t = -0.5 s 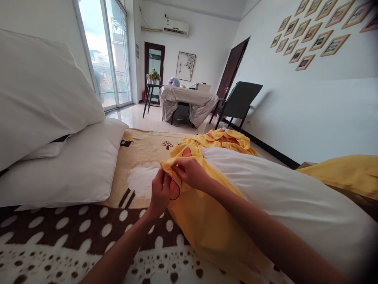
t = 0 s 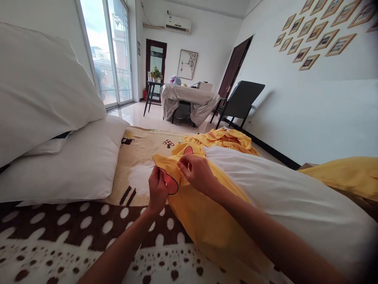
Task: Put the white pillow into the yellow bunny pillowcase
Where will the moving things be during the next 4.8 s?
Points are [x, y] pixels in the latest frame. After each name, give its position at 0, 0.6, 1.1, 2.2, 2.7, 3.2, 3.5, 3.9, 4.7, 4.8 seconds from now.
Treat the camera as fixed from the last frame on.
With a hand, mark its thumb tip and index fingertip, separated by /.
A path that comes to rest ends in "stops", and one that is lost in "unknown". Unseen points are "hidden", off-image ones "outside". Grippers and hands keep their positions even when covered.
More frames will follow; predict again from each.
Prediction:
yellow bunny pillowcase: [207, 213] [206, 213] [206, 214] [207, 203] [200, 201] [207, 194] [202, 195] [205, 191] [203, 194] [206, 195]
left hand: [165, 168]/[168, 169] [173, 170]/[175, 165] [168, 169]/[170, 172] [160, 170]/[160, 169] [160, 171]/[161, 168] unknown
right hand: [179, 164]/[179, 165] [174, 168]/[175, 172] [174, 168]/[176, 172] [218, 168]/[233, 177] [218, 189]/[209, 185] [238, 190]/[232, 196] [220, 185]/[211, 185] [211, 154]/[210, 152] [187, 170]/[183, 168] [193, 165]/[190, 164]

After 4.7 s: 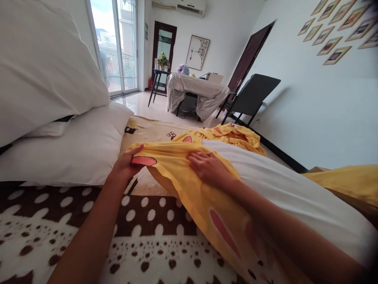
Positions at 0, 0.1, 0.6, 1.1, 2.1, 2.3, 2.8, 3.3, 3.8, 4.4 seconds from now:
yellow bunny pillowcase: [207, 189] [209, 190] [211, 184] [212, 183] [203, 179] [202, 187] [195, 183] [206, 185] [201, 176] [205, 173]
left hand: [144, 146]/[148, 144] [144, 145]/[148, 143] [145, 142]/[146, 142] [146, 141]/[149, 140] [173, 155]/[170, 160] [168, 155]/[165, 155] [165, 155]/[161, 154] [151, 150]/[150, 150] [157, 154]/[160, 156] [207, 191]/[203, 187]
right hand: [191, 163]/[187, 161] [198, 159]/[195, 157] [166, 181]/[179, 173] [177, 175]/[176, 177] [169, 176]/[168, 177] [197, 154]/[199, 156] [216, 199]/[203, 188] [233, 171]/[229, 174] [211, 151]/[204, 153] [222, 147]/[218, 146]

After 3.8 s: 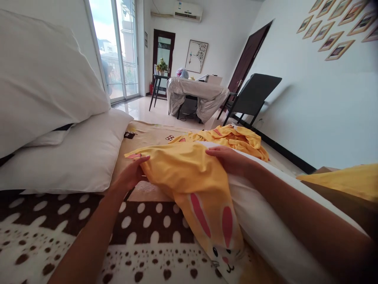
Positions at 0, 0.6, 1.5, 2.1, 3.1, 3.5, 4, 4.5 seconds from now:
white pillow: [266, 213] [266, 213] [266, 213] [266, 213] [266, 213] [266, 213] [266, 213] [256, 205]
yellow bunny pillowcase: [195, 181] [200, 178] [203, 184] [201, 184] [189, 196] [196, 200] [186, 200] [183, 201]
left hand: [152, 159]/[154, 161] [201, 197]/[199, 192] [204, 187]/[199, 186] [200, 181]/[197, 181] [188, 215]/[185, 212] [195, 269]/[186, 261] [159, 159]/[157, 162] [156, 174]/[156, 173]
right hand: [204, 155]/[198, 157] [217, 150]/[213, 149] [225, 162]/[223, 160] [224, 167]/[217, 164] [212, 177]/[212, 174] [227, 170]/[224, 163] [230, 172]/[226, 164] [207, 149]/[213, 155]

